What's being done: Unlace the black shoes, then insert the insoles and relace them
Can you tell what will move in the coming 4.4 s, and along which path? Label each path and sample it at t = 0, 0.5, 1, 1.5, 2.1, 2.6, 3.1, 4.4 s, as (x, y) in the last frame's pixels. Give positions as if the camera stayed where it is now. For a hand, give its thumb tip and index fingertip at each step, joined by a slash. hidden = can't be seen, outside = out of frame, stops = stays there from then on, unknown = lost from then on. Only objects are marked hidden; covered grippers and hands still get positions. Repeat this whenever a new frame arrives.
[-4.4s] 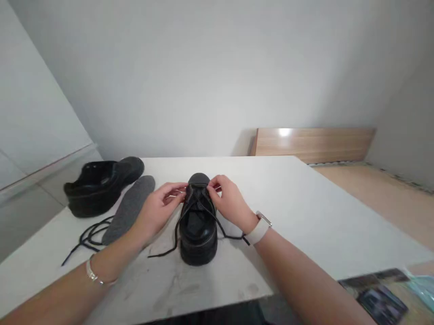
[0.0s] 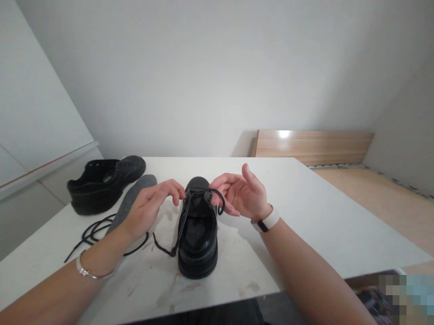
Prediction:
black shoelace: (197, 192) (197, 193) (197, 194) (199, 192) (200, 200) (194, 206) (191, 212) (193, 213)
left hand: (170, 183)/(178, 206) (189, 190)/(192, 188) (184, 186)/(187, 184) (184, 190)/(182, 190) (159, 169)/(159, 173) (182, 190)/(181, 190) (178, 195)/(170, 201) (182, 189)/(183, 198)
right hand: (244, 162)/(212, 189) (209, 187)/(205, 185) (206, 183)/(205, 188) (236, 164)/(241, 163) (278, 148)/(257, 159) (197, 195)/(199, 191) (204, 200)/(200, 191) (204, 194)/(206, 195)

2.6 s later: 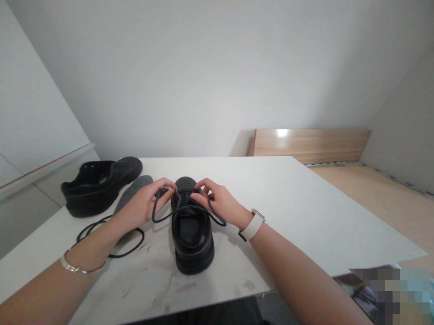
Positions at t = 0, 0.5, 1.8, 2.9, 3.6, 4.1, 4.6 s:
black leather shoe: (191, 227) (192, 227) (193, 231) (193, 231) (188, 248) (190, 236) (192, 234)
black shoelace: (189, 207) (186, 212) (188, 213) (188, 215) (134, 258) (124, 233) (126, 239)
left hand: (177, 190)/(176, 191) (173, 196)/(166, 202) (177, 190)/(179, 199) (170, 182)/(173, 188) (150, 181)/(148, 192) (129, 225)/(130, 212) (139, 240)/(152, 216)
right hand: (192, 196)/(195, 191) (199, 200)/(196, 191) (199, 194)/(201, 196) (204, 180)/(200, 184) (142, 185)/(145, 185) (188, 229)/(189, 238) (188, 233)/(186, 238)

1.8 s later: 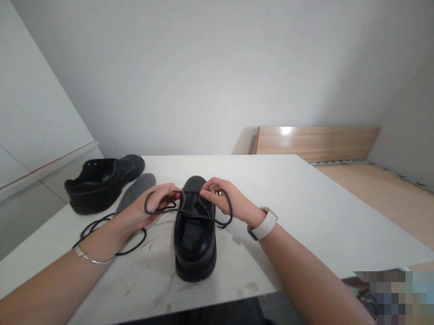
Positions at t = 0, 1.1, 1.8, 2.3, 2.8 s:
black leather shoe: (195, 230) (195, 230) (190, 249) (192, 235) (194, 234)
black shoelace: (191, 212) (190, 214) (135, 258) (127, 231) (128, 237)
left hand: (179, 188)/(181, 197) (172, 180)/(175, 186) (151, 180)/(149, 191) (131, 223)/(133, 210) (140, 238)/(154, 214)
right hand: (201, 193)/(203, 194) (206, 178)/(202, 183) (142, 184)/(145, 184) (190, 228)/(191, 237) (190, 232)/(188, 237)

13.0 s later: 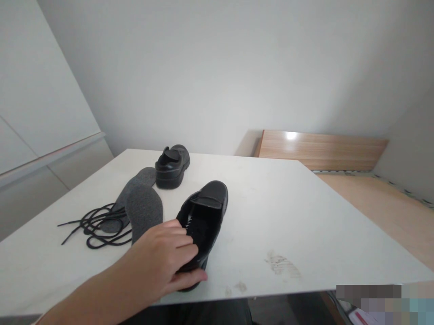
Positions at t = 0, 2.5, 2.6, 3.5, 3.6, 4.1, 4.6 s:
black leather shoe: (201, 229) (202, 219) (199, 222) (188, 224) (189, 224) (91, 207) (84, 159)
left hand: (208, 267)/(183, 269) (205, 253)/(186, 269) (207, 255)/(187, 270) (202, 276)/(205, 232) (201, 280)/(210, 229) (120, 230)/(121, 235) (96, 174)/(96, 171)

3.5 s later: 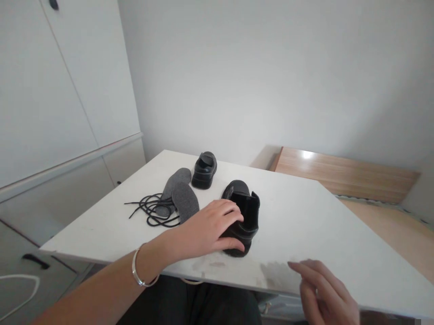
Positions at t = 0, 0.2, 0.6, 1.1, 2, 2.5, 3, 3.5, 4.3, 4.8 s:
black leather shoe: (205, 171) (205, 171) (205, 171) (206, 172) (231, 199) (231, 199) (231, 199) (231, 199) (237, 196) (237, 196)
black leather shoe: (241, 215) (240, 216) (204, 192) (160, 159) (161, 166) stops
gray felt insole: (187, 205) (187, 205) (187, 205) (187, 205) (187, 212) (192, 201) (187, 193) (173, 203) (223, 205) (210, 202)
left hand: (248, 258)/(246, 226) (244, 263)/(249, 225) (194, 211)/(195, 214) (158, 168)/(155, 166) (158, 173)/(157, 155) (169, 176)/(171, 163) (186, 194)/(186, 170) (205, 195)/(201, 175) (237, 197)/(240, 190) (231, 190)/(234, 185)

